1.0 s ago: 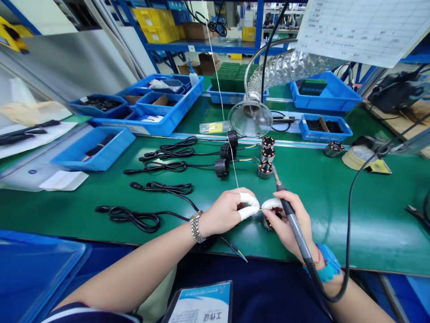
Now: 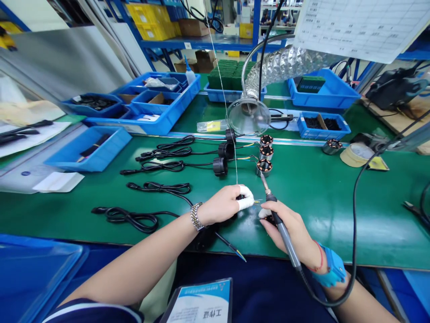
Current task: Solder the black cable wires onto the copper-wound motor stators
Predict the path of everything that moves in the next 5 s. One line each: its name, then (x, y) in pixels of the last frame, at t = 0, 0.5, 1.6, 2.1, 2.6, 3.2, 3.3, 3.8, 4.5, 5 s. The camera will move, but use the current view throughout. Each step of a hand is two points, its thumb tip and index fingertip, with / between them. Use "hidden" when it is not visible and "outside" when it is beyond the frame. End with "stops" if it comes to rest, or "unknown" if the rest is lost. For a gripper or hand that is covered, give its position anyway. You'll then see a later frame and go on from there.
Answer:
soldering iron: (281, 229) (286, 216) (331, 231) (334, 226) (330, 222) (329, 219) (329, 219) (331, 219) (337, 219) (337, 221)
black cable with round cap: (175, 189) (174, 190) (180, 189) (183, 189) stops
right hand: (266, 222)/(261, 209) (268, 207)/(267, 194) (303, 217)/(297, 204) (305, 218)/(300, 214) (302, 215)/(296, 213) (302, 214)/(297, 212) (302, 214)/(297, 212) (303, 213)/(298, 211) (310, 212)/(304, 208) (307, 212)/(307, 202)

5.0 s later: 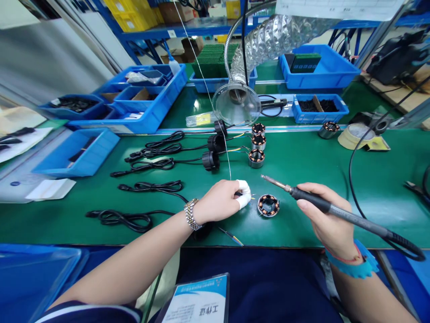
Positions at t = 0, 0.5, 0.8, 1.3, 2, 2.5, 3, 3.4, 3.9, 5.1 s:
soldering iron: (329, 208) (310, 220) (276, 218) (278, 214) (285, 216) (285, 224) (282, 209) (314, 226) (333, 221) (328, 219)
black cable with round cap: (169, 187) (166, 188) (157, 188) (154, 188) (155, 187) (158, 187) (157, 188) (161, 188) (164, 188) (165, 188)
thin silver solder wire: (227, 151) (218, 149) (211, 145) (217, 141) (223, 148) (224, 152) (222, 150) (226, 152) stops
left hand: (244, 201)/(244, 204) (250, 196)/(243, 208) (256, 195)/(248, 203) (241, 191)/(245, 192) (253, 208)/(256, 209) (253, 203)/(251, 208) stops
right hand: (298, 200)/(299, 190) (283, 206)/(281, 197) (261, 210)/(254, 199) (259, 208)/(264, 192) (260, 210)/(267, 196) (269, 216)/(267, 205) (262, 203)/(263, 183) (286, 211)/(280, 197) (300, 213)/(290, 210) (296, 213)/(287, 210)

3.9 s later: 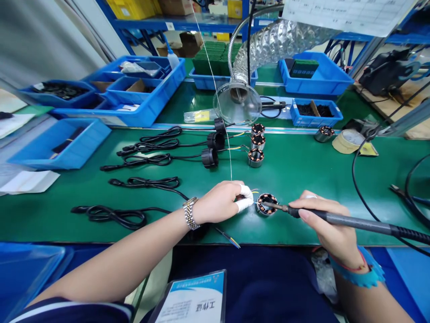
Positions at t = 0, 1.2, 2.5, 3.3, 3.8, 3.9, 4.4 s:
soldering iron: (331, 218) (326, 216) (340, 216) (365, 163) (294, 221) (286, 224) (303, 209)
copper-wound motor stator: (267, 205) (267, 205) (267, 205) (267, 205) (267, 203) (266, 205) (281, 225)
thin silver solder wire: (229, 151) (229, 152) (229, 154) (228, 151) (208, 130) (194, 131) (219, 143)
left hand: (250, 202)/(250, 206) (251, 202)/(251, 205) (251, 204)/(251, 208) (251, 205)/(251, 209) (225, 168)/(231, 152) (229, 175)/(239, 166) (239, 197)/(237, 202)
right hand: (299, 211)/(290, 208) (296, 211)/(287, 208) (310, 209)/(304, 203) (352, 154)/(360, 144) (276, 219)/(272, 208) (270, 221)/(266, 208) (283, 204)/(279, 198)

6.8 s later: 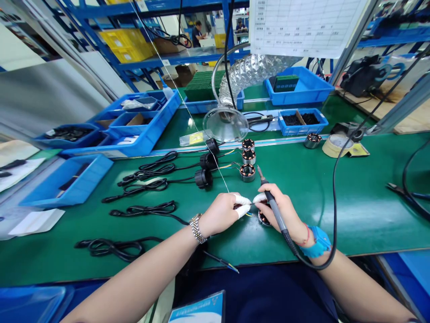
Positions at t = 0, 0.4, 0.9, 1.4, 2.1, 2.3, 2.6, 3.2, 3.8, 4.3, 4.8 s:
soldering iron: (274, 208) (273, 208) (269, 216) (272, 212) (275, 210) (275, 210) (269, 213) (276, 225) (279, 222) (275, 219) (270, 219)
left hand: (249, 208)/(254, 209) (245, 211)/(250, 207) (247, 212)/(246, 216) (251, 212)/(251, 214) (251, 212)/(255, 210) (251, 212)/(255, 211) (250, 209)/(254, 213) (243, 214)/(248, 215) (249, 213)/(253, 214) (252, 215)/(257, 213) (253, 214)/(257, 214)
right hand: (259, 204)/(259, 193) (263, 205)/(260, 193) (263, 212)/(254, 204) (261, 212)/(259, 198) (260, 210)/(260, 196) (260, 210)/(260, 196) (260, 208)/(258, 195) (265, 217)/(262, 209) (264, 217)/(264, 204) (263, 215)/(261, 202) (261, 213)/(260, 200)

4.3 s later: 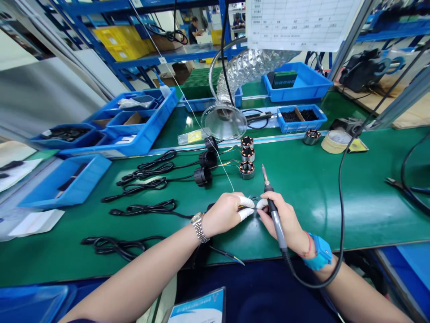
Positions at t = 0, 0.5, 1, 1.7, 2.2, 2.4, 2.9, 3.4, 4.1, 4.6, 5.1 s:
soldering iron: (275, 215) (270, 215) (283, 220) (324, 143) (312, 150) (296, 211) (292, 227) (287, 231) (284, 233) (285, 230) (285, 225)
copper-wound motor stator: (266, 210) (264, 210) (267, 207) (248, 186) stops
copper-wound motor stator: (311, 136) (311, 136) (311, 136) (311, 136) (304, 153) (284, 202) (279, 225) (275, 225) (274, 225) (273, 224) (269, 224)
black cable with round cap: (163, 207) (161, 208) (164, 208) (157, 201) (152, 196) stops
thin silver solder wire: (222, 165) (221, 165) (109, 181) (138, 179) (164, 176) (177, 175) (216, 169) (217, 169) (210, 178) (216, 181) (199, 183)
left hand: (252, 211)/(256, 210) (252, 210)/(256, 211) (141, 212)/(152, 203) unknown
right hand: (262, 212)/(260, 198) (261, 209)/(259, 197) (274, 217)/(268, 204) (313, 149)/(320, 132) (304, 159)/(305, 143) (285, 208)/(284, 192) (282, 237)/(281, 212) (274, 236)/(276, 213) (273, 233)/(274, 215) stops

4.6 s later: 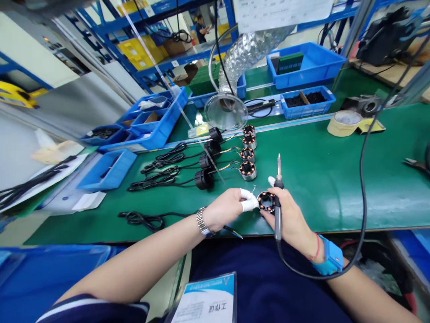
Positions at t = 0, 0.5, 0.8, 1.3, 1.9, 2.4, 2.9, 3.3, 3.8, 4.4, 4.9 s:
soldering iron: (278, 208) (279, 204) (284, 207) (262, 224) (273, 217) (268, 230) (266, 216) (280, 211) (295, 208) (302, 199) (297, 198)
copper-wound motor stator: (267, 202) (264, 202) (257, 203) (245, 204) (247, 204) (243, 206) (249, 206) (258, 203) stops
black cable with round cap: (152, 221) (151, 223) (148, 225) (152, 225) (142, 228) (143, 227) (147, 225) (151, 221) (156, 220) stops
thin silver solder wire: (212, 161) (201, 167) (187, 159) (199, 166) (198, 168) (198, 168) (202, 166) (204, 155) (209, 156) stops
left hand: (262, 206)/(256, 212) (221, 223)/(217, 229) (222, 209)/(220, 207) (234, 224)/(233, 221) (236, 217)/(237, 220) (234, 211)/(234, 217) (237, 209)/(241, 216) (237, 195)/(237, 200) (240, 194)/(236, 199) stops
right hand: (267, 211)/(266, 193) (265, 211)/(268, 191) (262, 211)/(267, 189) (247, 218)/(240, 210) (248, 214)/(253, 198) (248, 218)/(250, 205) (246, 210)/(244, 199) (265, 214)/(265, 194) (273, 200)/(266, 190) (277, 197)/(269, 195) (273, 196)/(265, 195)

